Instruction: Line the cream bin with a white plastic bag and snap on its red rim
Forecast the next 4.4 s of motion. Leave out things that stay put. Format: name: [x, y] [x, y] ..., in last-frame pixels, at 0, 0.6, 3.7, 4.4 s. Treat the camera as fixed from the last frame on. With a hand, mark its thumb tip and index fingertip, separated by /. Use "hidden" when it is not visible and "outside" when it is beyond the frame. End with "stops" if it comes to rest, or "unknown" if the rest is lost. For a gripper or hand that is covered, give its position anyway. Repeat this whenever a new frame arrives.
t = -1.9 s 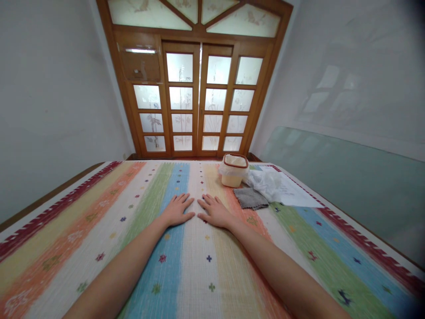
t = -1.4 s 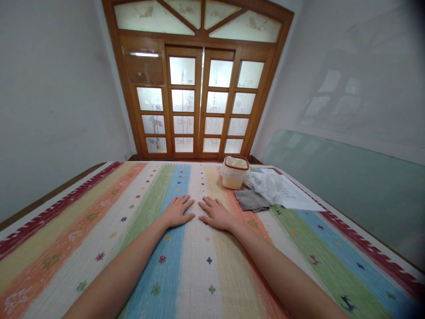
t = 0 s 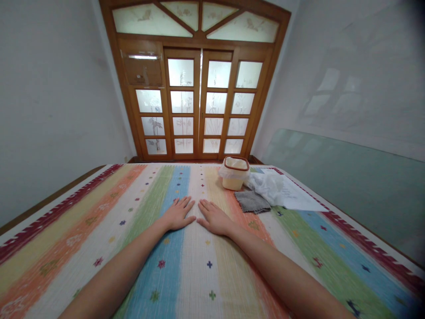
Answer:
right hand: [198, 220]/[198, 204] [196, 221]/[197, 204] [265, 147]/[264, 144] [255, 198]/[257, 190]

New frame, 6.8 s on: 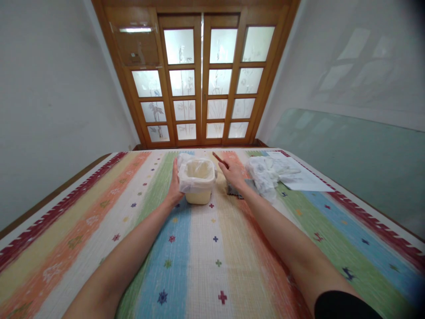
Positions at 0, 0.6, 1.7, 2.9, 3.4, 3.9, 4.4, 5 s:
red bin rim: [221, 160] [218, 181] stops
white plastic bag: [197, 174] [198, 169] [184, 163] hidden [161, 172] [168, 175] [169, 183] [165, 183]
left hand: [194, 183]/[180, 162] [185, 174]/[193, 168] [186, 163]/[183, 165] unknown
right hand: [220, 163]/[221, 167] [213, 164]/[210, 163] [194, 180]/[195, 158] [241, 152]/[239, 153] [284, 169]/[280, 175] [267, 172]/[274, 176] [276, 171]/[279, 171] [282, 167]/[277, 170]

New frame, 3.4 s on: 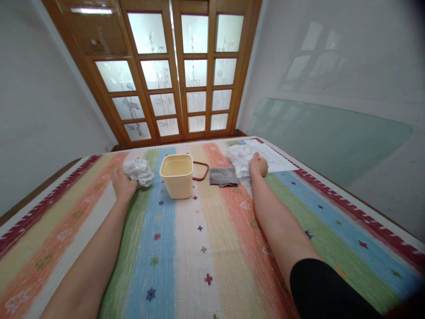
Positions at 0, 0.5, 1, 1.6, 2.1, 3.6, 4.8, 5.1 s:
white plastic bag: [139, 171] [147, 173] [149, 181] [144, 182] [142, 184] [122, 194] stops
white plastic bag: [242, 160] [234, 158] [233, 158] [240, 157] [235, 157] [169, 130] [158, 165] [156, 170]
left hand: [134, 177]/[122, 164] [157, 183]/[154, 175] [146, 179]/[145, 170] [159, 188]/[160, 182] [160, 186]/[155, 184] [180, 175]/[161, 145] [168, 170]/[171, 163] unknown
right hand: [257, 154]/[255, 161] [244, 159]/[250, 162] [251, 157]/[254, 157] [255, 153]/[252, 156] [244, 156]/[245, 157] [170, 115]/[172, 118] [188, 156]/[193, 149] [182, 155]/[182, 149]

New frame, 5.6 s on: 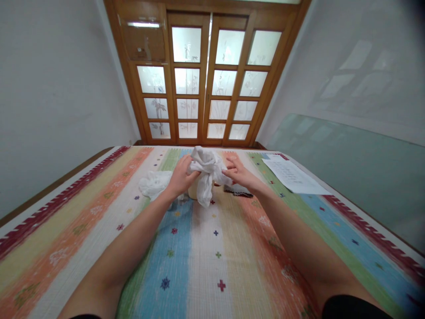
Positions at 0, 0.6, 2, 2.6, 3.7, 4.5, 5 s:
white plastic bag: [205, 170] [196, 160] [194, 164] [200, 163] [200, 163] [202, 169] [204, 167]
left hand: [201, 169]/[200, 162] [191, 157]/[193, 161] [191, 162]/[192, 161] [187, 161]/[186, 152] [182, 158]/[183, 150] [196, 164]/[203, 161] [195, 162]/[197, 162]
right hand: [222, 171]/[225, 160] [217, 161]/[216, 161] [208, 164]/[210, 166] [215, 159]/[214, 154] [218, 157]/[217, 155] [211, 172]/[208, 169] [216, 165]/[215, 166]

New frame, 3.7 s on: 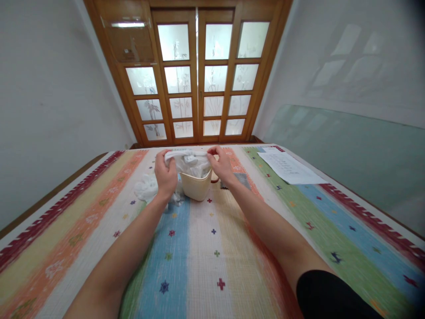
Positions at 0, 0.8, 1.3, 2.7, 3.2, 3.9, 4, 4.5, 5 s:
white plastic bag: [191, 163] [192, 168] [194, 167] [192, 165] [196, 166] [201, 165] [203, 166] [195, 168] [188, 169]
grey cloth: [237, 182] [237, 182] [237, 182] [237, 182] [237, 182] [238, 168] [237, 178] [167, 173] [155, 181]
left hand: [171, 159]/[172, 151] [186, 164]/[193, 160] [184, 163]/[186, 163] [176, 156]/[178, 158] [189, 166]/[184, 162] [195, 168]/[195, 161] [199, 171]/[201, 164] [162, 160]/[165, 160] [164, 164]/[165, 162]
right hand: [209, 155]/[207, 153] [202, 172]/[198, 169] [206, 163]/[204, 164] [203, 166]/[200, 164] [219, 163]/[218, 161] [229, 161]/[226, 159] [227, 164]/[225, 160] [206, 163]/[205, 162] [207, 157]/[205, 157]

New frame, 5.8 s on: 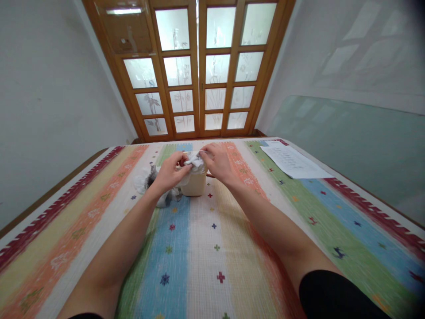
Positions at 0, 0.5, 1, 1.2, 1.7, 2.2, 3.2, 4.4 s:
white plastic bag: [193, 163] [190, 165] [192, 160] [190, 158] [176, 177] [189, 167] [186, 177] [196, 178]
left hand: [190, 166]/[188, 165] [185, 163]/[175, 166] [178, 152]/[180, 156] [171, 149]/[177, 150] [172, 159]/[174, 166] [189, 162]/[191, 169] [177, 162]/[173, 151] unknown
right hand: [201, 152]/[200, 156] [208, 146]/[208, 153] [214, 144]/[212, 152] [215, 144]/[213, 147] [194, 161]/[190, 155] [202, 159]/[197, 156] [205, 162]/[219, 168] [195, 161]/[193, 164]

